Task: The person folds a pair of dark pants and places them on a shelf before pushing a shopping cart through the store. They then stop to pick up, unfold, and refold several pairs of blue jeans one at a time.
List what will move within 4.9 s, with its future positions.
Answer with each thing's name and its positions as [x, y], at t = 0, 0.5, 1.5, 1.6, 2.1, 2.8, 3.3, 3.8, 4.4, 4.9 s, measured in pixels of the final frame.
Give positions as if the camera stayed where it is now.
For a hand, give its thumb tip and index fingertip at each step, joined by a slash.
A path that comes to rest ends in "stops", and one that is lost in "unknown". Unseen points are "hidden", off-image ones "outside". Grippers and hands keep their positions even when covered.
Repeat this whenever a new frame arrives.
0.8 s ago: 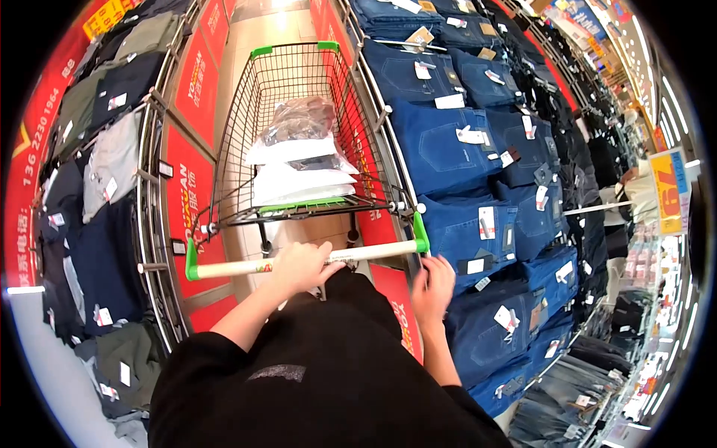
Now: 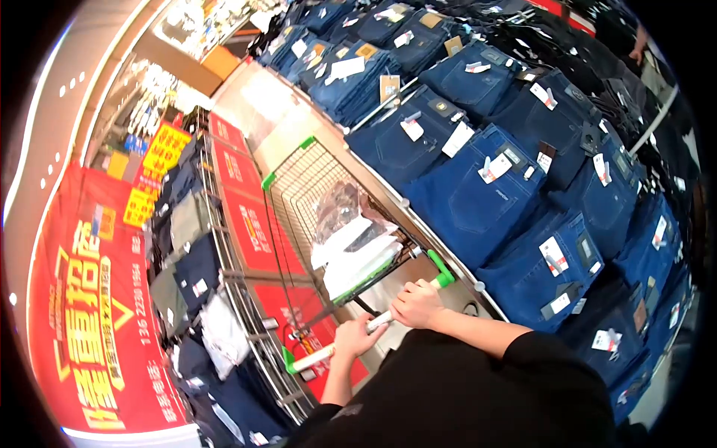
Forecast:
shopping cart with green trim: [336, 233] [309, 210] [300, 193] [301, 193] [298, 199] [314, 187] stops
left hand: [387, 326]/[372, 321] [343, 272]/[332, 272] [324, 243]/[311, 247] [325, 244]/[311, 248] [320, 248]/[308, 250] [435, 274]/[439, 283] [450, 228]/[447, 238] [437, 221]/[431, 235] [433, 223]/[429, 247] [438, 215]/[442, 234]
right hand: [394, 305]/[405, 307] [348, 251]/[359, 252] [402, 189]/[398, 186] [402, 189]/[398, 187] [400, 193]/[399, 187] [484, 300]/[480, 300] [516, 305]/[499, 306] [514, 319]/[505, 321] [505, 318]/[498, 321] [503, 319]/[497, 322]

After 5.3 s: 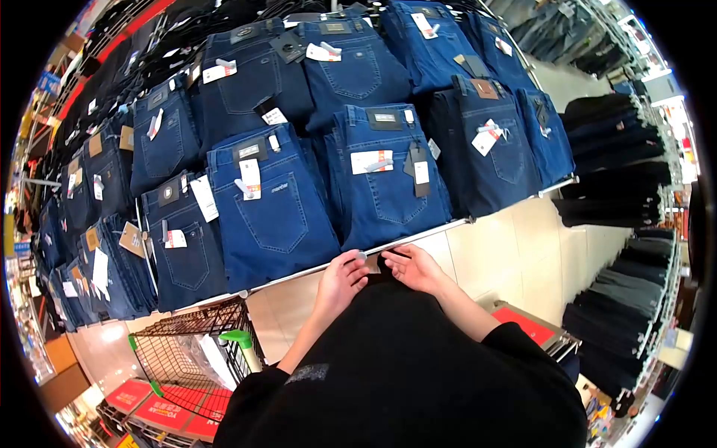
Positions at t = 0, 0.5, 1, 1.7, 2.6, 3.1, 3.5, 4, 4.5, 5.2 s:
folded blue jeans: [389, 179] [389, 179] [392, 160] [401, 161] [383, 168] [386, 168] [389, 172] [388, 173] [405, 199] [422, 180]
left hand: [338, 255]/[351, 257] [376, 210]/[349, 198] [397, 191]/[376, 199] [410, 163]/[404, 172] [432, 168]/[425, 145] [419, 183]/[412, 156] [428, 222]/[422, 196] [422, 220]/[418, 200] [395, 206]/[372, 169] [420, 189]/[368, 150]
right hand: [403, 247]/[395, 250] [442, 198]/[430, 198] [434, 209]/[418, 222] [410, 189]/[395, 202] [423, 160]/[399, 164] [429, 140]/[402, 146] [421, 164]/[417, 146] [407, 132]/[413, 115] [459, 209]/[454, 205] [470, 183]/[477, 177]

